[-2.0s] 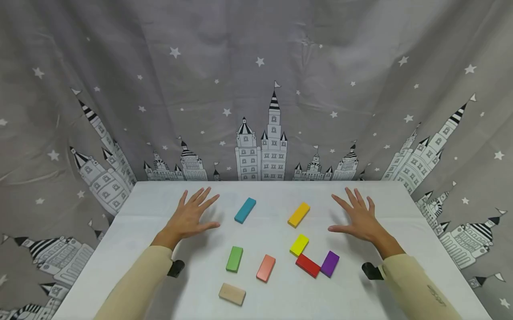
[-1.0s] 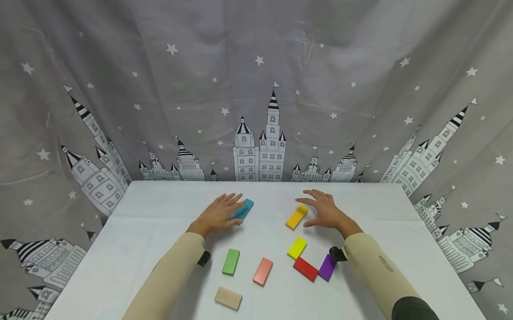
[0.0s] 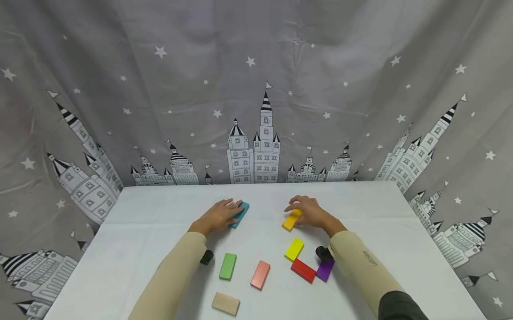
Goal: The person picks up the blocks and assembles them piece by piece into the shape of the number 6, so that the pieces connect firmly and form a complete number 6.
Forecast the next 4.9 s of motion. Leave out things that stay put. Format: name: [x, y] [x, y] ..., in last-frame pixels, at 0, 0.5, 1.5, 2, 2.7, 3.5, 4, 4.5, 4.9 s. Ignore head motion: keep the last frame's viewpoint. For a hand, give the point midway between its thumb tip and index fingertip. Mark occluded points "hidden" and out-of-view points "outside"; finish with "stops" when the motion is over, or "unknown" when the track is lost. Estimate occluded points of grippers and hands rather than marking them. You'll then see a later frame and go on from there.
orange-yellow block: [292, 220] [292, 221] [289, 219] [280, 214] [266, 205] [256, 199] [252, 198] stops
right hand: [280, 218] [279, 223] [277, 220] [270, 215] [257, 205] [247, 200] [243, 201] stops

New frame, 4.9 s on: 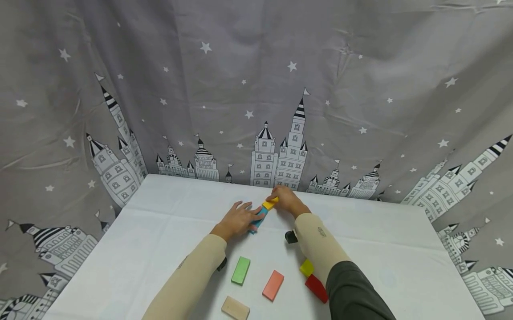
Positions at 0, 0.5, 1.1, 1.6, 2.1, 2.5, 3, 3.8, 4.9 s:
bright yellow block: [307, 267] [307, 267] [307, 267] [307, 267] [307, 267] [307, 267] [311, 264] [309, 263] [286, 251]
right hand: [261, 203] [261, 203] [269, 198] [282, 214] [293, 242] [298, 259] [300, 263] [298, 263] [273, 252]

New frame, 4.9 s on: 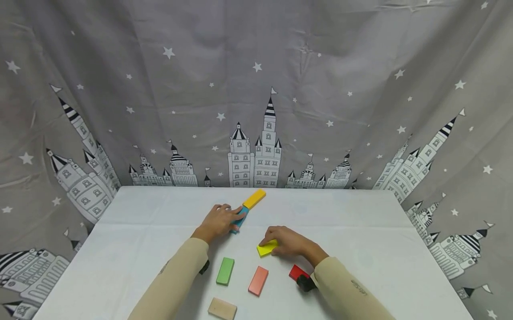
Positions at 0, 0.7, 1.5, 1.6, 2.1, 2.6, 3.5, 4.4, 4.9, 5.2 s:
bright yellow block: [268, 247] [253, 242] [244, 238] stops
right hand: [255, 249] [242, 242] [233, 239] [232, 238] [231, 239] [231, 239] [240, 257] [251, 288] [247, 286] [248, 280]

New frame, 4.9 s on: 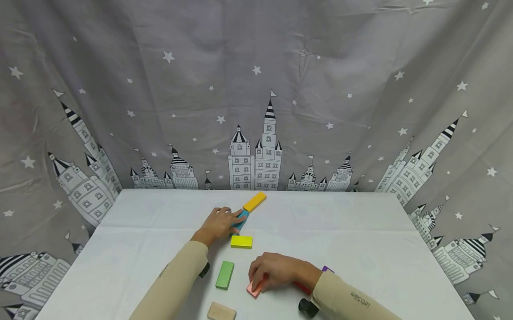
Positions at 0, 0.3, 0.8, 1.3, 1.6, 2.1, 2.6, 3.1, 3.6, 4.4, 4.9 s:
salmon pink block: [257, 284] [258, 278] [265, 265] [267, 254] [265, 248] [264, 243] stops
right hand: [247, 290] [248, 283] [253, 268] [253, 256] [252, 250] [249, 244] [248, 244] [248, 244] [248, 244] [249, 244] [270, 248]

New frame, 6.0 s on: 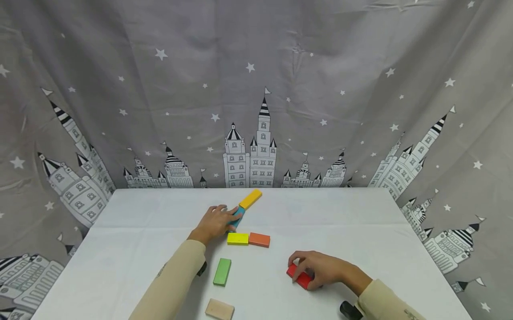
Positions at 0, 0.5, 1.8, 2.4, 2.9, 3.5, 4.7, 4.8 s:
red block: [300, 276] [291, 268] [278, 250] stops
right hand: [288, 285] [278, 275] [264, 255] [264, 256] [275, 256] [307, 276] [305, 284] [301, 285]

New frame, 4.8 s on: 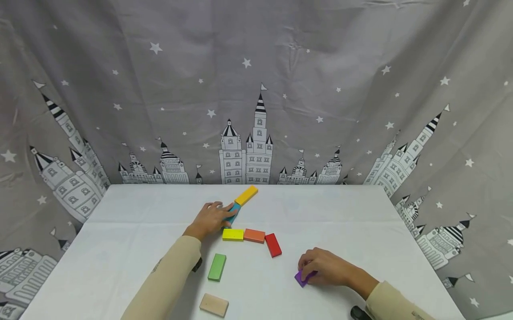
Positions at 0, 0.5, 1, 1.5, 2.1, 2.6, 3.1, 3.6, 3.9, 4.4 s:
purple block: [305, 276] [288, 274] [274, 270] [271, 269] [272, 267] stops
natural wood block: [214, 305] [214, 305] [214, 305] [214, 305] [214, 305] [214, 305] [214, 305] [211, 305] [209, 304] [225, 292]
right hand: [295, 281] [275, 278] [262, 277] [259, 275] [260, 274] [250, 280] [223, 301] [206, 314] [206, 315] [221, 305]

